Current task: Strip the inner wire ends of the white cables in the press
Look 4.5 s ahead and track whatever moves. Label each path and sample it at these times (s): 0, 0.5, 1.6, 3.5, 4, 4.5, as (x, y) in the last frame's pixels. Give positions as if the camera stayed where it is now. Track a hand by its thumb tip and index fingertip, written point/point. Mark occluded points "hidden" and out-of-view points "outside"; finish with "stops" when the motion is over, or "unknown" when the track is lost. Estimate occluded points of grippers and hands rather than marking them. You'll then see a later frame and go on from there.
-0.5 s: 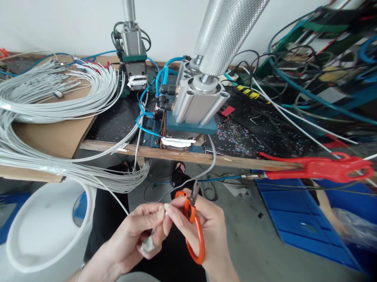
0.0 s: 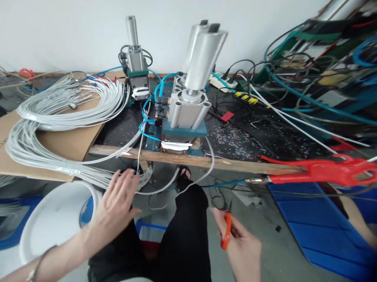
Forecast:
orange-handled scissors: (227, 226) (235, 249) outside hidden outside outside
bundle of white cables: (68, 169) (60, 174) hidden hidden hidden hidden
left hand: (137, 203)/(139, 179) (155, 193)/(155, 188) (178, 267)/(166, 246) outside unknown
right hand: (212, 211)/(212, 213) (217, 233)/(215, 231) outside/(200, 264) unknown

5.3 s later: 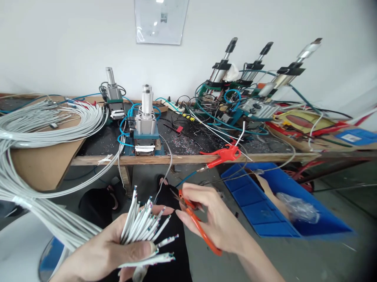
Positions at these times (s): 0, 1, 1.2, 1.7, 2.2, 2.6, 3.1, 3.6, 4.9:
orange-handled scissors: (192, 215) (191, 224) (202, 221) (193, 233) (190, 230) (192, 229) (188, 230) (188, 229) (188, 234)
left hand: (153, 244)/(160, 210) (153, 249)/(158, 215) (153, 247)/(158, 212) (155, 246)/(154, 244) (157, 249)/(158, 240) (157, 247)/(153, 249) (157, 248)/(153, 251) (157, 247)/(153, 249) (157, 245)/(149, 245)
right hand: (179, 211)/(200, 218) (188, 220)/(205, 226) (184, 212)/(211, 224) (191, 230)/(208, 233) (191, 224)/(207, 231) (192, 224)/(208, 230) (189, 226)/(203, 230) (187, 222)/(205, 229) (192, 228)/(203, 237)

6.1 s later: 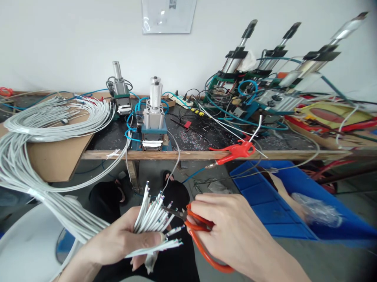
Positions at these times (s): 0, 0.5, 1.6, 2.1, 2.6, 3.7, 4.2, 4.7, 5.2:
orange-handled scissors: (197, 226) (214, 218) (212, 238) (200, 239) (200, 235) (186, 235) (185, 232) (175, 230) (198, 219)
bundle of white cables: (37, 193) (37, 193) (38, 195) (39, 196) (41, 195) (47, 193) (48, 192) (47, 193) (45, 195)
left hand: (166, 238)/(157, 239) (160, 234)/(156, 234) (159, 216)/(150, 243) (161, 216)/(153, 236) (165, 232)/(150, 241) (159, 224)/(160, 215) (158, 217)/(160, 213) (157, 216)/(158, 208) (150, 211)/(153, 206)
right hand: (206, 219)/(213, 230) (205, 203)/(234, 223) (193, 219)/(223, 240) (175, 230)/(178, 230) (173, 218)/(181, 228) (176, 224)/(199, 239) (175, 218)/(197, 237) (174, 210)/(190, 235) (181, 200)/(197, 223)

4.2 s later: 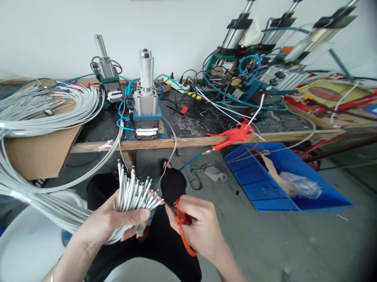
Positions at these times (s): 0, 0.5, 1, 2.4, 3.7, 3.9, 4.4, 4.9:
orange-handled scissors: (182, 220) (172, 218) (196, 205) (171, 208) (189, 193) (182, 196) (179, 203) (168, 203)
bundle of white cables: (19, 196) (18, 197) (18, 199) (15, 197) (16, 197) (15, 195) (12, 196) (10, 197)
left hand: (153, 210)/(156, 203) (152, 209)/(155, 199) (145, 204)/(148, 197) (143, 204)/(148, 199) (141, 196)/(145, 189) (141, 195)/(146, 189) (140, 198)/(142, 195) (138, 205)/(145, 200)
right hand: (172, 207)/(194, 224) (171, 199)/(187, 222) (178, 188)/(194, 209) (169, 200)/(184, 214) (175, 179)/(183, 201) (166, 183)/(175, 203) (163, 188)/(180, 206) (166, 196)/(181, 204)

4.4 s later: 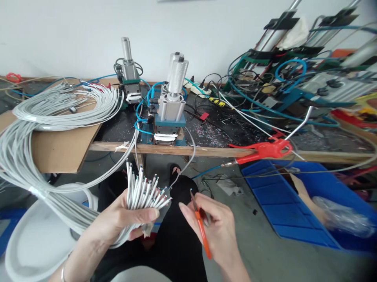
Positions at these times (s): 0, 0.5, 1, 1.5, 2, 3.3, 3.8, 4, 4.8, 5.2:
orange-handled scissors: (200, 222) (188, 221) (187, 219) (186, 220) (223, 203) (184, 215) (184, 215) (200, 208) (197, 186) (180, 198)
left hand: (160, 212)/(159, 207) (158, 220)/(163, 213) (159, 223)/(163, 217) (161, 222)/(160, 215) (157, 214)/(158, 209) (158, 220)/(158, 213) (157, 219)/(159, 213) (157, 219)/(160, 212) (159, 218)/(161, 213) (162, 220)/(162, 215)
right hand: (181, 201)/(202, 226) (184, 211)/(205, 225) (183, 213)/(202, 223) (179, 212)/(202, 228) (205, 185)/(215, 210) (183, 210)/(201, 216) (182, 208)/(203, 216) (181, 194)/(202, 216) (175, 176)/(181, 190) (161, 196)/(187, 209)

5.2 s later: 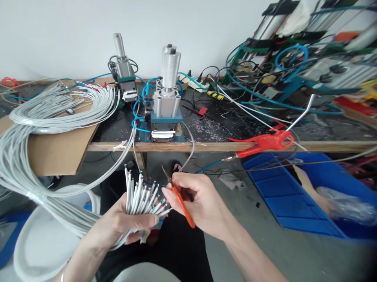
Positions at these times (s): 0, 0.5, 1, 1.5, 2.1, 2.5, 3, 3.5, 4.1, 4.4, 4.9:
orange-handled scissors: (178, 196) (188, 193) (200, 182) (185, 208) (184, 208) (184, 208) (195, 196) (209, 190) (203, 191) (196, 195) (194, 203)
bundle of white cables: (35, 197) (35, 196) (35, 197) (39, 198) (39, 197) (38, 197) (34, 200) (25, 202) (21, 202) (23, 201) (27, 200)
left hand: (160, 218)/(161, 213) (159, 216)/(158, 212) (157, 214)/(160, 195) (157, 216)/(156, 195) (157, 216)/(156, 197) (156, 217)/(157, 197) (156, 214)/(158, 196) (150, 213)/(148, 217) (146, 209)/(153, 224) (146, 207)/(155, 226) (152, 216)/(157, 223)
right hand: (159, 194)/(186, 206) (165, 189)/(168, 197) (175, 176)/(187, 191) (173, 203)/(196, 208) (174, 203)/(197, 208) (178, 203)/(198, 209) (179, 183)/(204, 205) (185, 181)/(197, 197) (178, 185)/(196, 203) (174, 188)/(185, 206) (173, 199)/(184, 213)

